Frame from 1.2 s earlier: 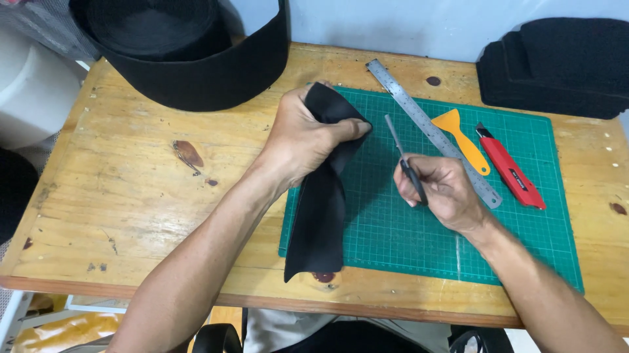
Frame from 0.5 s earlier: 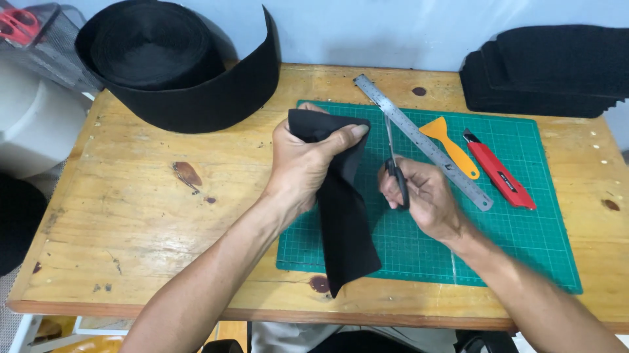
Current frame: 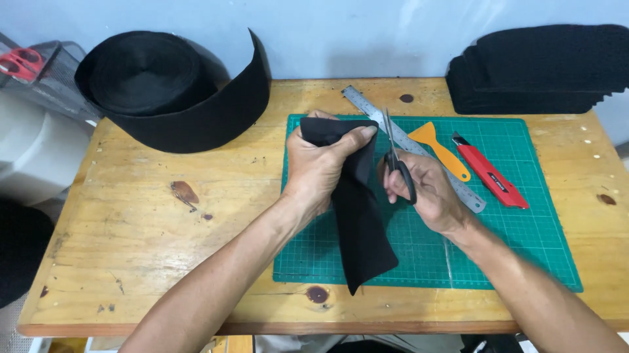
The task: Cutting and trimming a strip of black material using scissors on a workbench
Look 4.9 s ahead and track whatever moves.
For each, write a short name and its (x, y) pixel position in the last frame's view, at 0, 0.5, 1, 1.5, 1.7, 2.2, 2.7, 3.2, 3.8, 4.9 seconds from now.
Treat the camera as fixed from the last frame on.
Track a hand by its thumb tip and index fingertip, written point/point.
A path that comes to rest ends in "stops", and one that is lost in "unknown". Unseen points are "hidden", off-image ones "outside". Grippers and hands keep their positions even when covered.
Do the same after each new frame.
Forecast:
black fabric strip: (354, 194) (370, 186) (366, 189) (362, 187) (363, 188) (360, 187) (355, 186) (350, 185) (321, 184) (317, 186)
left hand: (366, 128)/(343, 131) (382, 119)/(364, 121) (380, 120)/(363, 125) (378, 121)/(360, 126) (376, 121)/(358, 124) (372, 122)/(358, 127) (370, 120)/(357, 124) (373, 125)/(362, 126) (368, 138)/(354, 127) (363, 140)/(354, 128)
right hand: (389, 169)/(385, 189) (396, 161)/(394, 183) (392, 162)/(393, 185) (385, 166)/(392, 191) (390, 165)/(390, 193) (386, 167)/(391, 191) (386, 170)/(392, 193) (386, 170)/(396, 194) (390, 182)/(400, 201) (380, 187)/(398, 206)

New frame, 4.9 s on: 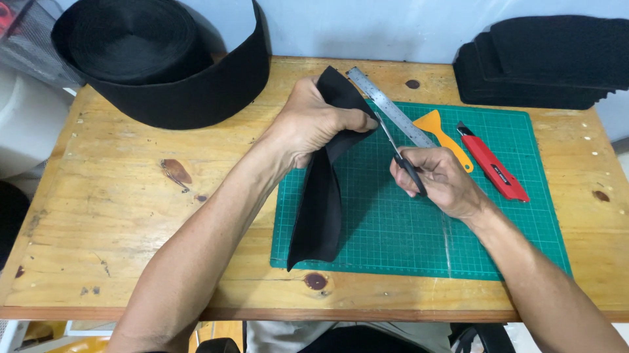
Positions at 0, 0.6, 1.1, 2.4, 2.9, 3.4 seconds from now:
black fabric strip: (321, 170) (321, 170) (320, 170) (322, 170) (321, 166) (331, 183)
black-handled scissors: (397, 152) (396, 153) (396, 154) (396, 154) (417, 135) (406, 137)
left hand: (374, 124)/(365, 110) (371, 126)/(362, 111) (367, 125)/(360, 111) (367, 127)/(360, 111) (365, 116)/(353, 105) (387, 116)/(353, 122)
right hand: (388, 174)/(404, 194) (387, 174)/(405, 195) (387, 173)/(402, 195) (387, 174)/(405, 195) (400, 153)/(411, 174) (403, 156)/(430, 143)

